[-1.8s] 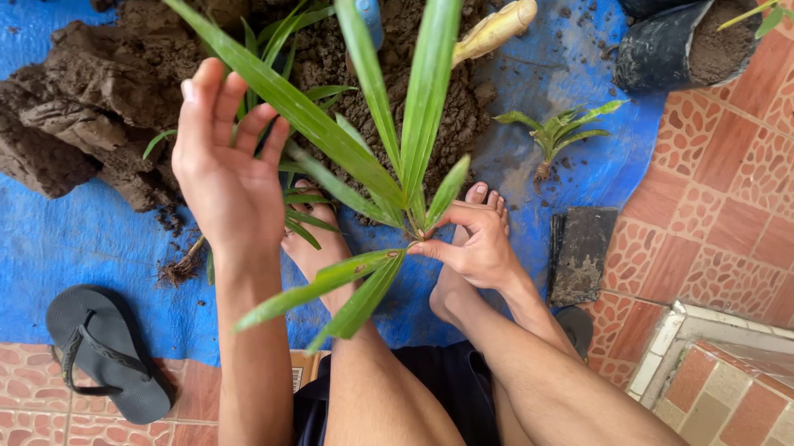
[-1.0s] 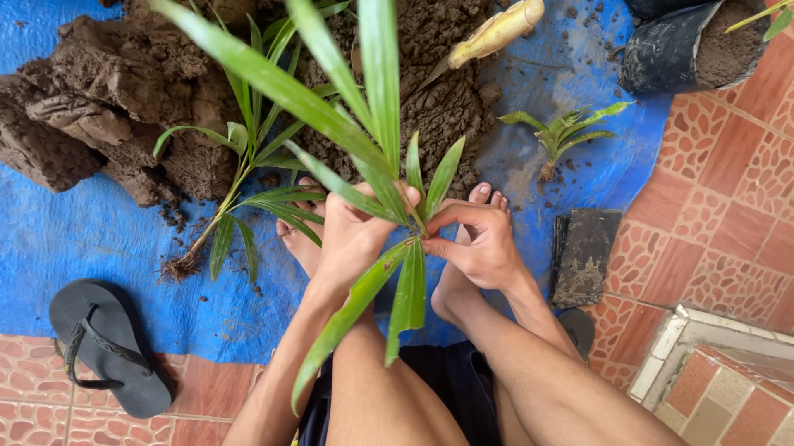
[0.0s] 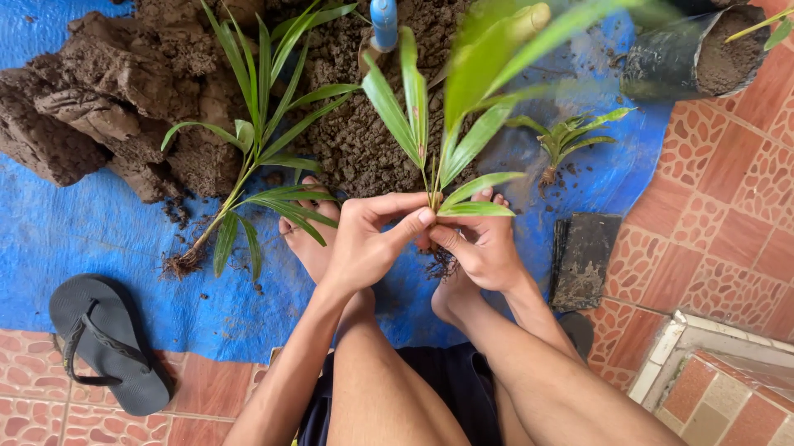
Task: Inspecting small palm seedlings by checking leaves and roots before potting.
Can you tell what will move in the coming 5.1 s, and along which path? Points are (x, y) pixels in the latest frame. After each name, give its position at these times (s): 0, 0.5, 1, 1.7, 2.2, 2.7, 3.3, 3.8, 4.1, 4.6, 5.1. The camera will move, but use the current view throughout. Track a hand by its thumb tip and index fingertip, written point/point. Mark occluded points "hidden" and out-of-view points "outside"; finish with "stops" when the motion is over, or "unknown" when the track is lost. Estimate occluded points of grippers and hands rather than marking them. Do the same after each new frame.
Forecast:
palm seedling with long broad leaves: (435, 183) (425, 176) (417, 179) (427, 185) (416, 179) (411, 185) (438, 193) (423, 176) (416, 167) (422, 171) (433, 168)
left hand: (434, 218)/(439, 198) (418, 189)/(419, 185) (386, 160)/(394, 155) (179, 105)/(261, 73) (389, 163)/(393, 166) (279, 79)/(286, 67) (425, 225)/(428, 199) (426, 204)/(428, 195) (419, 197)/(421, 186) (427, 200)/(424, 188) (433, 200)/(433, 191)

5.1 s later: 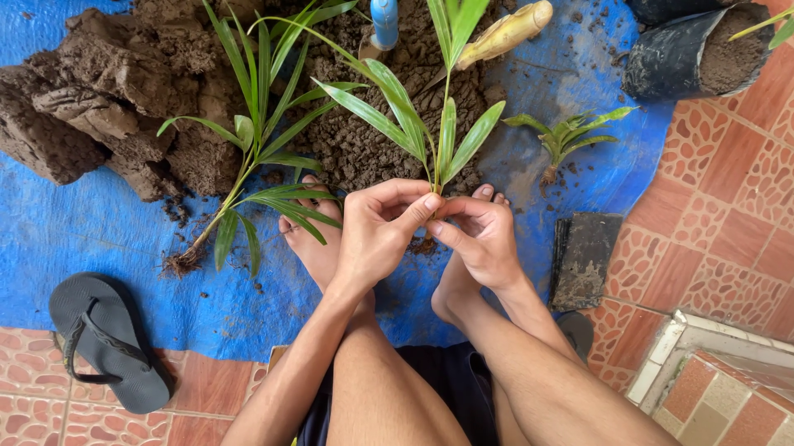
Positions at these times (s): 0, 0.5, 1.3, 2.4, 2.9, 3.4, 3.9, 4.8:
palm seedling with long broad leaves: (435, 167) (422, 158) (421, 158) (422, 162) (421, 163) (419, 164) (411, 160) (418, 161)
left hand: (435, 199)/(435, 191) (432, 185)/(430, 175) (433, 194)/(427, 176) (439, 198)/(432, 183) (445, 200)/(432, 182) (448, 203)/(431, 182) (443, 195)/(425, 167) (451, 196)/(434, 191)
right hand: (430, 230)/(430, 222) (434, 221)/(422, 218) (440, 222)/(428, 217) (447, 223)/(437, 218) (448, 220)/(440, 216) (449, 219)/(439, 216) (447, 224)/(436, 219) (445, 227)/(437, 221)

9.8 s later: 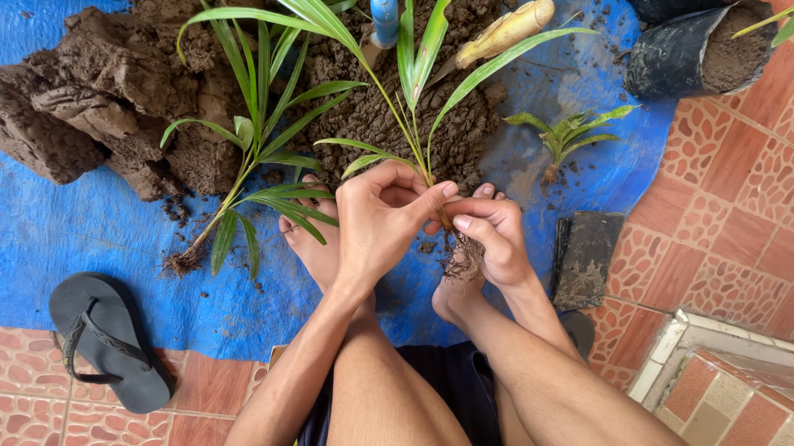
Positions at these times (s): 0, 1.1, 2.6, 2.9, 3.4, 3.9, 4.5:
palm seedling with long broad leaves: (422, 159) (421, 156) (608, 142) stops
left hand: (457, 190)/(433, 196) (451, 188)/(424, 191) (390, 220)/(388, 234) (333, 210)/(344, 222) (262, 190)/(245, 188) (211, 244)/(193, 212) (221, 249)/(217, 235)
right hand: (457, 216)/(434, 216) (456, 228)/(443, 214) (567, 190)/(577, 188) (575, 188)/(586, 183) (506, 187)/(508, 180) (464, 212)/(465, 196) (467, 200)/(466, 187)

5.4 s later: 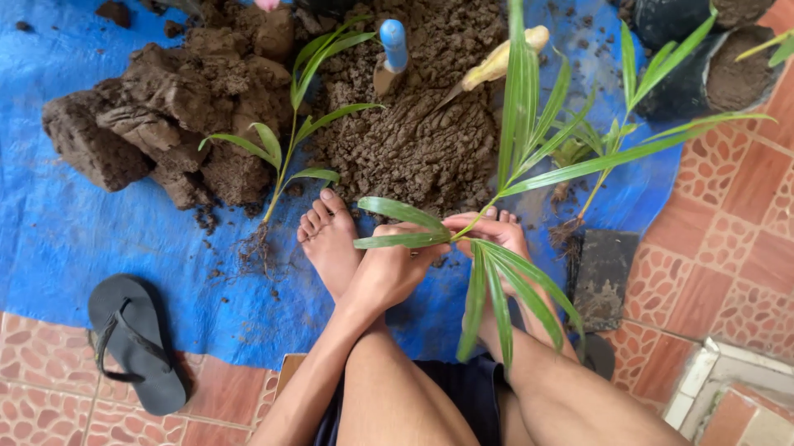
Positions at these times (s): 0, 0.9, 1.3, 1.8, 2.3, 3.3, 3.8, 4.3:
palm seedling with fan-shaped fronds: (486, 208) (465, 206) (471, 206) (493, 207) (487, 207) stops
left hand: (443, 245)/(442, 248) (441, 228)/(438, 230) (444, 228)/(437, 232) (344, 160)/(368, 163) (429, 211)/(428, 215) (459, 228)/(453, 212) (447, 220)/(450, 218) (443, 212)/(444, 206)
right hand: (455, 246)/(447, 225) (449, 232)/(454, 224) (449, 222)/(452, 221) (467, 215)/(468, 224) (460, 221)/(461, 231) (451, 218)/(451, 230) (452, 223)/(452, 223) (455, 222)/(457, 222)

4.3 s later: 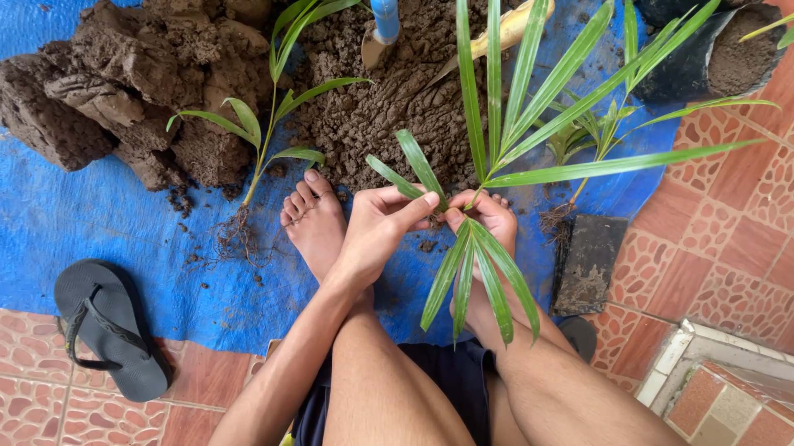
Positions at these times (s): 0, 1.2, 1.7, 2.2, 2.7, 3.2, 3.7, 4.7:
palm seedling with fan-shaped fronds: (476, 195) (462, 204) (469, 204) (468, 207) (472, 203) stops
left hand: (436, 200)/(437, 193) (393, 171)/(400, 170) (329, 131)/(341, 126) (420, 202)/(418, 198) (360, 142)/(367, 144) (406, 199)/(382, 146) (414, 194)/(417, 193) (390, 162)/(397, 153)
right hand: (447, 209)/(449, 209) (428, 228)/(437, 227) (444, 224)/(446, 233) (440, 226)/(444, 232) (436, 226)/(436, 228) stops

